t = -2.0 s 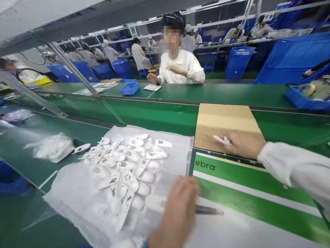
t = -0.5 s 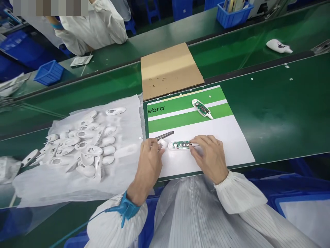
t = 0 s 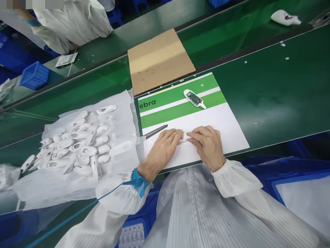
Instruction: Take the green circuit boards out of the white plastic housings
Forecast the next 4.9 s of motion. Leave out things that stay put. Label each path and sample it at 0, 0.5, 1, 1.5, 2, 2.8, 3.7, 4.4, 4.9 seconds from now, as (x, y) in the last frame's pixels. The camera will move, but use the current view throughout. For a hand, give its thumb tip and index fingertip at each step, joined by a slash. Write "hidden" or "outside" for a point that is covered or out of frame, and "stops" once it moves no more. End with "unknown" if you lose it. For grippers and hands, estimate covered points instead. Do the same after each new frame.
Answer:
white housing with green circuit board: (184, 138) (184, 136) (175, 139) (170, 143) (167, 143) (168, 133) (163, 153) (205, 34) (224, 35)
white housing with green circuit board: (194, 99) (194, 99) (194, 99) (194, 99) (194, 99) (194, 99) (194, 99) (194, 99) (179, 125)
white plastic housing cover: (182, 136) (183, 134) (174, 137) (167, 142) (165, 142) (166, 131) (160, 151) (203, 31) (222, 31)
left hand: (178, 142)/(185, 134) (179, 140)/(182, 137) (186, 142)/(184, 130) (176, 143)/(177, 137) (178, 143)/(180, 138) (180, 132)/(181, 136) (183, 154)/(176, 148) (173, 148)/(167, 131) (105, 143)/(100, 143)
right hand: (189, 137)/(186, 136) (190, 136)/(187, 135) (180, 136)/(179, 130) (189, 133)/(184, 131) (182, 140)/(179, 136) (181, 140)/(179, 139) (185, 149)/(183, 144) (207, 39)/(209, 45) (188, 125)/(185, 120)

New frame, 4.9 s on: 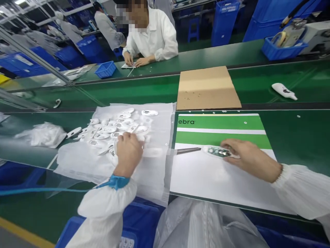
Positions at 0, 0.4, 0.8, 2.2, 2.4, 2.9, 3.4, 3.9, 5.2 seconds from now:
white housing with green circuit board: (218, 152) (214, 156) (213, 158) (219, 159) (219, 159) (217, 159) (215, 159) (212, 159) (212, 167)
white plastic housing cover: hidden hidden (191, 167) (215, 157) (214, 157) (213, 156) (211, 156) (209, 155) (210, 164)
left hand: (142, 140)/(137, 138) (150, 136)/(142, 139) (187, 158)/(193, 161) (212, 159)/(215, 155) (214, 158)/(212, 159) (219, 163)/(216, 159) (212, 160)/(217, 152) (218, 159)/(218, 149) (207, 167)/(211, 161)
right hand: (225, 155)/(221, 148) (227, 159)/(222, 155) (222, 155)/(221, 156) (224, 160)/(222, 158) (226, 160)/(222, 160) (230, 162)/(222, 160) (229, 161)/(223, 159) (214, 157)/(212, 150) (218, 165)/(213, 160)

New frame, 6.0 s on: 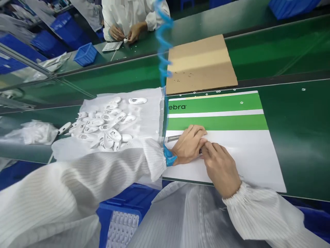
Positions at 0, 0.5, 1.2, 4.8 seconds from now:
white housing with green circuit board: (201, 151) (206, 155) (209, 173) hidden
white plastic housing cover: (200, 149) (205, 153) (209, 170) hidden
left hand: (207, 139)/(208, 135) (207, 148)/(202, 145) (213, 180)/(213, 170) (108, 112)/(109, 107)
right hand: (209, 152)/(203, 145) (203, 155)/(204, 147) (215, 165)/(217, 160) unknown

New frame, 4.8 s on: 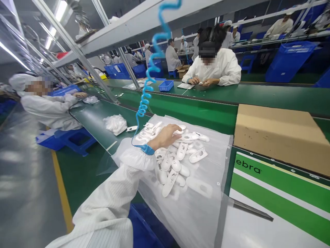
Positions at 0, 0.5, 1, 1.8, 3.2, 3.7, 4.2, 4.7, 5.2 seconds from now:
white housing with green circuit board: hidden hidden hidden hidden hidden (270, 141) outside outside outside
left hand: (181, 136)/(182, 131) (146, 128)/(143, 125) (175, 134)/(172, 130) (265, 178)/(265, 174) (250, 106)/(246, 103) (266, 145)/(266, 142) outside (273, 227)/(279, 220) outside/(289, 243)

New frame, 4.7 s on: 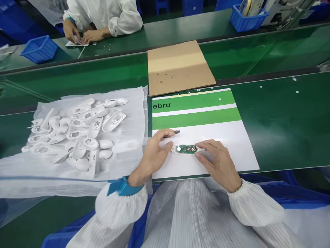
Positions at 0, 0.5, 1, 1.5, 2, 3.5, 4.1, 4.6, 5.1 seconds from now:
white housing with green circuit board: (186, 149) (188, 151) (186, 150) (186, 149) (193, 150) (190, 147) stops
white plastic housing cover: (114, 121) (114, 121) (123, 118) (171, 130) (193, 148) (190, 146) (190, 146) (189, 149) (190, 147)
left hand: (175, 143)/(177, 136) (183, 152)/(184, 145) (124, 120)/(126, 120) (171, 134)/(171, 132) (190, 153)/(194, 146) (190, 152)/(192, 141) (188, 149)/(188, 142) (193, 148)/(192, 146) (194, 137)/(190, 140)
right hand: (199, 153)/(196, 146) (197, 153)/(195, 147) (198, 151)/(194, 146) (201, 151)/(198, 144) (200, 148)/(198, 149) (195, 145)/(191, 139) (195, 147)/(193, 140) (199, 146)/(194, 148) (195, 147)/(190, 141)

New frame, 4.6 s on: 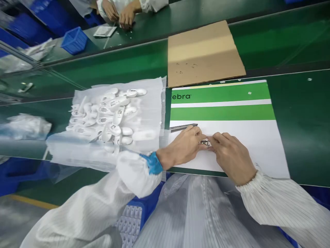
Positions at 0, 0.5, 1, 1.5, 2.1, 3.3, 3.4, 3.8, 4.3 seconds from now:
white housing with green circuit board: (205, 144) (206, 142) (204, 145) (208, 151) (211, 152) (217, 152) (216, 155) (222, 161) (221, 163)
white plastic housing cover: (204, 143) (205, 141) (204, 142) (208, 148) (211, 149) (217, 149) (217, 152) (222, 158) (222, 160)
left hand: (208, 142)/(207, 140) (210, 130)/(205, 133) (201, 149)/(202, 141) (201, 136)/(206, 150) (217, 161)/(216, 146) (220, 156)/(217, 142) (222, 161)/(220, 146) (219, 165)/(225, 155) (216, 167)/(228, 162)
right hand: (214, 141)/(209, 142) (211, 141)/(205, 134) (213, 145)/(213, 141) (226, 145)/(221, 160) (225, 144)/(214, 152) (236, 149)/(216, 147) (236, 152)/(215, 151) (231, 162)/(223, 150) (235, 164)/(220, 154)

